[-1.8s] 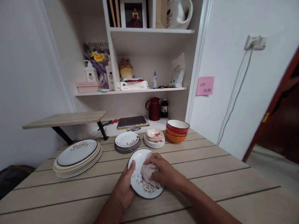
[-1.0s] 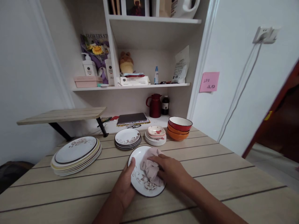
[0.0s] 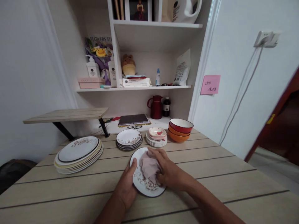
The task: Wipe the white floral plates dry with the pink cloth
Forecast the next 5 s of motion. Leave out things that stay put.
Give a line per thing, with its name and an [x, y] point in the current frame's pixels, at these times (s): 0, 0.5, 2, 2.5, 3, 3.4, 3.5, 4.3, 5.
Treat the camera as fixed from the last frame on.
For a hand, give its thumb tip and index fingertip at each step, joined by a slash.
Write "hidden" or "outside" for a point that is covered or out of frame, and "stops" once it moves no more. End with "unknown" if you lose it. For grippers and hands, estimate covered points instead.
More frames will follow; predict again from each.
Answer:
pink cloth: [149, 167] [147, 163] [163, 168] [143, 187] [159, 163] [144, 157] [143, 163] [149, 153] [146, 161]
left hand: [139, 159]/[142, 155] [137, 157]/[147, 155] [139, 159]/[143, 157] [136, 158]/[151, 162] [144, 162]/[144, 157] [139, 158]/[146, 156] stops
right hand: [160, 178]/[149, 149] [150, 162]/[145, 154] [167, 167]/[163, 162] [144, 201]/[141, 184] [166, 164]/[158, 154] [148, 169]/[141, 151] [141, 183]/[135, 162] [154, 157]/[151, 153] [147, 179]/[142, 166]

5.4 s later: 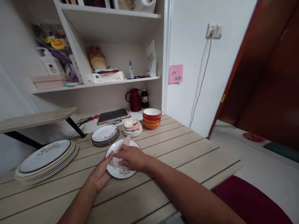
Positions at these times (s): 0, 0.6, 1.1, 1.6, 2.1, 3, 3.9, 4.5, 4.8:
pink cloth: [119, 154] [119, 154] [118, 156] [118, 155] [117, 155] [123, 147] [133, 171] [123, 143] [114, 157]
left hand: [118, 154]/[122, 149] [116, 154]/[120, 148] [117, 154]/[120, 147] [116, 153]/[120, 149] [115, 152]/[121, 149] [108, 151]/[122, 148] [108, 151]/[123, 149] [111, 151]/[123, 148] [105, 151]/[122, 147]
right hand: [120, 165]/[115, 158] [119, 162]/[113, 155] [119, 162]/[114, 158] [118, 162]/[114, 158] [119, 161]/[114, 156] [128, 149]/[124, 144] [132, 173]/[128, 170] [126, 146]/[125, 142] [111, 172]/[111, 165]

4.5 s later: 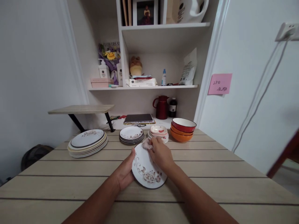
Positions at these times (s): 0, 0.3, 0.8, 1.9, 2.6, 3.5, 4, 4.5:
white floral plate: [149, 166] [148, 165] [148, 164] [148, 163] [147, 163] [145, 158] [152, 167] [148, 161]
pink cloth: [148, 146] [139, 156] [154, 157] [152, 150] [162, 175] [145, 148] [151, 160] [151, 171]
left hand: [137, 150]/[148, 150] [132, 147]/[147, 149] [134, 148]/[147, 150] [138, 149]/[145, 148] [137, 149]/[146, 149] [138, 152]/[139, 144] [144, 159]/[147, 148] [137, 150]/[143, 147]
right hand: [151, 150]/[150, 145] [135, 170]/[135, 163] [157, 164]/[155, 155] [152, 151]/[152, 147] [161, 178]/[155, 169] [146, 159]/[144, 149] [151, 150]/[149, 145] [153, 180]/[148, 174]

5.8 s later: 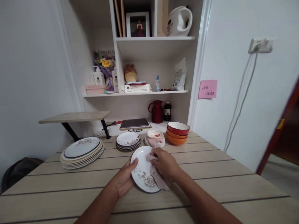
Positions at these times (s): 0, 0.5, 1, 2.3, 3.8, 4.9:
pink cloth: [155, 169] [140, 159] [151, 165] [150, 171] [157, 179] [153, 160]
left hand: [138, 160]/[142, 153] [131, 154]/[144, 155] [133, 154]/[141, 152] [138, 159]/[142, 154] stops
right hand: [154, 160]/[152, 157] [147, 179]/[136, 169] [149, 159]/[150, 149] [149, 158]/[151, 154] [163, 179]/[147, 173] [156, 156]/[152, 152]

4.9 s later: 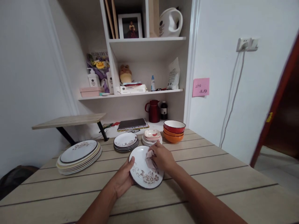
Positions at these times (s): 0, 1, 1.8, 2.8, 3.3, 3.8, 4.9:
white floral plate: [146, 167] [146, 169] [145, 168] [147, 170] [144, 168] [137, 161] [140, 166]
pink cloth: [151, 159] [144, 161] [153, 173] [144, 168] [144, 161] [138, 155] [142, 158]
left hand: [135, 158]/[140, 154] [137, 161]/[140, 153] [137, 161]/[138, 153] [140, 164]/[140, 155] [136, 162]/[133, 151] [130, 158]/[128, 149] [140, 167]/[140, 153]
right hand: [154, 156]/[150, 152] [148, 158]/[142, 143] [155, 171]/[152, 162] [143, 180]/[136, 151] [157, 142]/[148, 147] [144, 167]/[137, 155] [143, 163]/[139, 155]

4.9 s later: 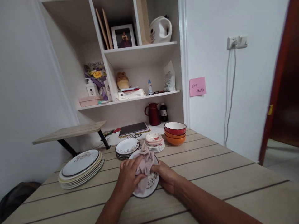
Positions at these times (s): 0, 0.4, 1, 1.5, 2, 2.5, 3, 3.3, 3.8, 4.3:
white floral plate: [143, 174] [142, 171] [143, 171] [142, 171] [143, 168] [141, 168] [144, 159] [153, 152] [139, 174] [151, 153]
pink cloth: [146, 164] [134, 170] [141, 174] [139, 173] [141, 168] [140, 155] [146, 157] [145, 155] [140, 153] [139, 153]
left hand: [144, 175]/[143, 159] [130, 164]/[131, 168] [141, 165]/[134, 152] [138, 167]/[136, 163] [133, 172]/[139, 155] [148, 171]/[142, 154] [154, 185]/[158, 166] [148, 178]/[152, 162] [149, 176]/[147, 157] [149, 177]/[148, 159]
right hand: [147, 170]/[142, 161] [149, 158]/[143, 161] [149, 157]/[143, 163] [149, 157]/[142, 163] [151, 155]/[142, 159] [151, 154]/[141, 156] [158, 147]/[143, 152] [164, 144]/[153, 146] [149, 156]/[139, 160] [162, 144]/[151, 147]

